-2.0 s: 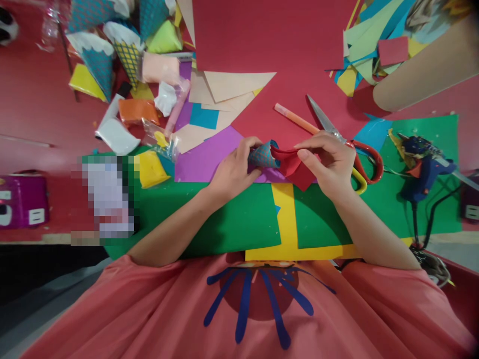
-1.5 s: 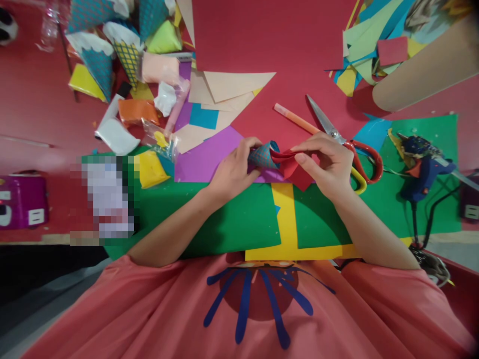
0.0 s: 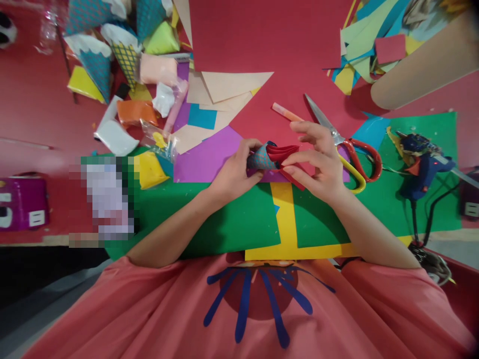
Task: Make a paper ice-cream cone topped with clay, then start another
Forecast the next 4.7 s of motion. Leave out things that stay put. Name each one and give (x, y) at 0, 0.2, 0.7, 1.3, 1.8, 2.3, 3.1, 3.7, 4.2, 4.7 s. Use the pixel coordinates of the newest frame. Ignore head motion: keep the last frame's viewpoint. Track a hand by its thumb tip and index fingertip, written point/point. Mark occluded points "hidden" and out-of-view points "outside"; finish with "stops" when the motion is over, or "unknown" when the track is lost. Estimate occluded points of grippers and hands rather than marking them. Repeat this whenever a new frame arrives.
right hand: (283, 167)/(281, 164) (288, 164)/(284, 164) (287, 169)/(279, 171) (279, 171)/(276, 172) (278, 172)/(273, 174) (295, 165)/(288, 163) (286, 164)/(282, 162) (296, 148)/(292, 143) (298, 146)/(292, 150) (292, 153)/(289, 154)

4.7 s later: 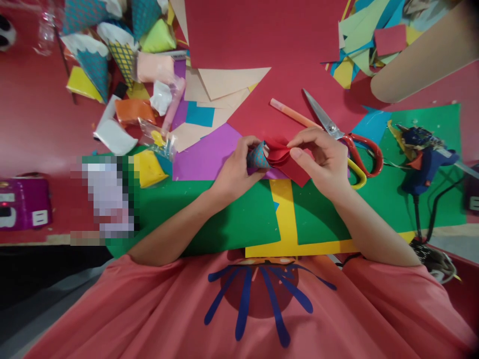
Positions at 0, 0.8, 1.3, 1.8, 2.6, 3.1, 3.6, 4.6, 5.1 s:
right hand: (290, 148)/(286, 149) (278, 156)/(285, 161) (277, 160)/(278, 165) (276, 164)/(273, 167) (285, 155)/(282, 156) (280, 156)/(282, 160) (279, 159)/(279, 164) (282, 156)/(280, 158) (282, 160)/(280, 158)

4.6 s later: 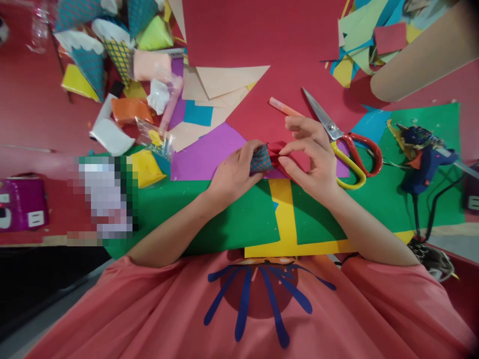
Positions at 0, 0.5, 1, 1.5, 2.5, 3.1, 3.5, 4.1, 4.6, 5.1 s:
left hand: (257, 171)/(261, 147) (257, 170)/(261, 146) (255, 170)/(260, 146) (255, 169)/(260, 146) (252, 167)/(264, 144) (266, 169)/(264, 142) (265, 166)/(262, 141) (260, 167)/(264, 143) (261, 167)/(262, 144) (268, 169)/(258, 139)
right hand: (281, 156)/(279, 158) (281, 160)/(279, 158) (280, 160)/(279, 159) (278, 158)/(277, 162) (274, 162)/(272, 166) (275, 159)/(278, 160) (284, 161)/(276, 160) (276, 160)/(276, 164) (273, 166)/(273, 168) (310, 140)/(302, 146)

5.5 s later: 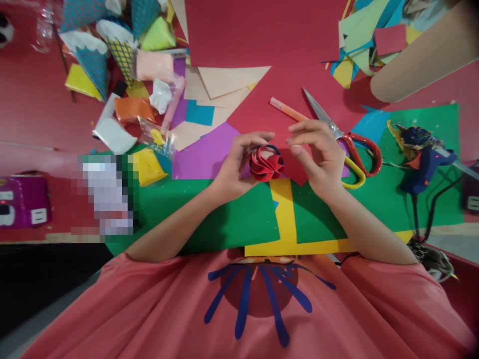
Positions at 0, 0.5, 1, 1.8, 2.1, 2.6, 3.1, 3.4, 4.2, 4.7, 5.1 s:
left hand: (273, 175)/(267, 148) (267, 165)/(257, 145) (265, 168)/(263, 143) (265, 165)/(261, 147) (266, 170)/(262, 145) (262, 175)/(265, 149) (269, 176)/(267, 151) (271, 174)/(266, 150) (279, 175)/(272, 155) (274, 182)/(271, 163) (274, 183)/(271, 165)
right hand: (293, 146)/(288, 151) (276, 171)/(276, 161) (283, 160)/(279, 155) (278, 179)/(257, 160) (279, 170)/(262, 149) (276, 165)/(274, 167) (278, 160)/(277, 165) (276, 162)/(275, 167) (279, 166)/(277, 172) (274, 176)/(275, 182) (276, 178)/(276, 183)

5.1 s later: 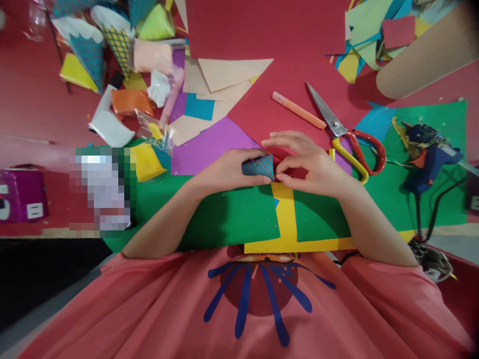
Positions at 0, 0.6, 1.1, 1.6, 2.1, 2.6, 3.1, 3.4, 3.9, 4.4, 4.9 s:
blue paper cone with red swirl top: (266, 166) (267, 160) (267, 152) (266, 146) (270, 155) (273, 157) (268, 162) (268, 162) (267, 165) (265, 172) (264, 176)
left hand: (276, 181)/(272, 162) (270, 176)/(269, 152) (269, 166)/(266, 142) (269, 161)/(262, 134) (271, 176)/(266, 137) (272, 176)/(278, 138) (261, 161)/(281, 147) (262, 160)/(279, 147) (262, 160)/(260, 161) (263, 167)/(262, 168) (268, 168)/(259, 172)
right hand: (277, 175)/(277, 181) (278, 165)/(275, 171) (274, 163)/(273, 166) (282, 153)/(289, 150) (294, 142)/(290, 149) (272, 168)/(267, 140) (264, 172)/(266, 147) (258, 177)/(264, 145) (259, 177)/(264, 147) (261, 179)/(260, 159) (262, 179)/(256, 165)

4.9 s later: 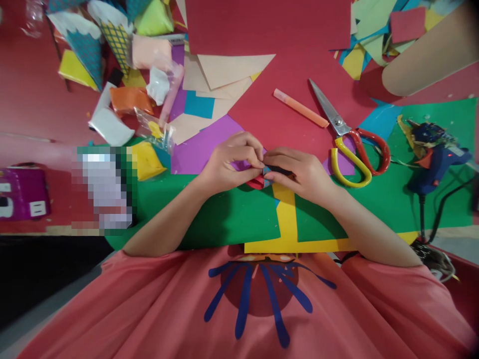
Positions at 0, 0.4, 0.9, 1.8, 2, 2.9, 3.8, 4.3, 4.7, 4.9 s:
blue paper cone with red swirl top: (264, 176) (264, 169) (266, 162) (264, 162) (264, 162) (270, 145) (265, 156) (264, 162) (268, 172) (268, 174)
left hand: (269, 168)/(260, 171) (261, 169)/(260, 160) (263, 164)/(262, 163) (267, 163)/(259, 165) (267, 163)/(259, 165) (247, 157)/(254, 122) (274, 176)/(271, 139) (274, 176)/(276, 148) (273, 181)/(278, 161) (277, 190)/(280, 156)
right hand: (263, 179)/(256, 165) (265, 171)/(260, 163) (266, 166)/(261, 153) (269, 172)/(264, 172) (270, 172)/(263, 171) (272, 162)/(272, 133) (274, 170)/(268, 144) (281, 161)/(276, 145) (273, 165)/(278, 154) (277, 154)/(279, 150)

